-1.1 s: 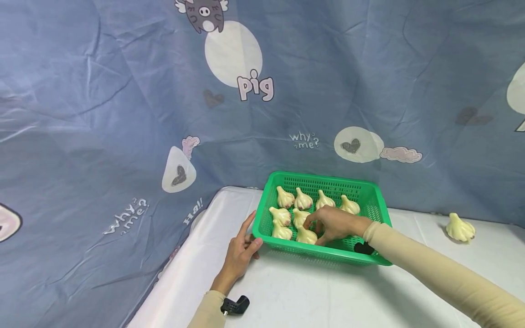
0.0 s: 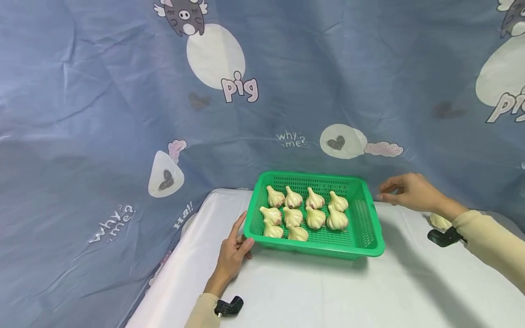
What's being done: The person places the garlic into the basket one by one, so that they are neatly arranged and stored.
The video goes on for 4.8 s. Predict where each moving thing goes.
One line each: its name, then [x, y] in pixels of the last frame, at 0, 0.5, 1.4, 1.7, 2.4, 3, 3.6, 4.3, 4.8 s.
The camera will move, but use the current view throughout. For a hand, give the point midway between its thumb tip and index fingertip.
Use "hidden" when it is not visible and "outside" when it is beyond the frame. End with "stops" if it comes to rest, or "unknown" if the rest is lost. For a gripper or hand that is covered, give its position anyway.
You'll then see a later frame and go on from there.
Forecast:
white garlic bulb: [440, 220] [440, 220] [441, 216] [440, 216] [440, 216] [432, 196] [398, 192] [370, 195] [354, 199]
right hand: [372, 196] [432, 196] [436, 218] [436, 218] [436, 218] [427, 201] [395, 197] [365, 199] [349, 200]

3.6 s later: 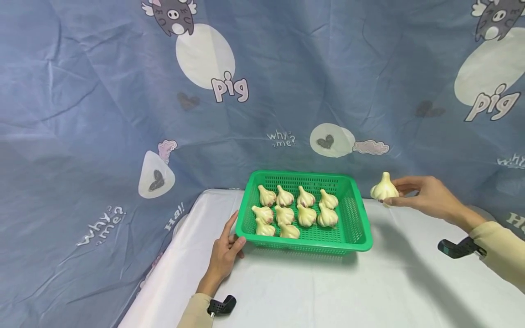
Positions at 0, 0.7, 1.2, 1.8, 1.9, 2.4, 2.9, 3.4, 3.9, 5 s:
white garlic bulb: [384, 189] [358, 192] [342, 196] [324, 214] [323, 217] [317, 230] [314, 231] stops
right hand: [382, 194] [354, 196] [339, 198] [320, 218] [319, 221] [317, 234] [316, 236] [312, 236] stops

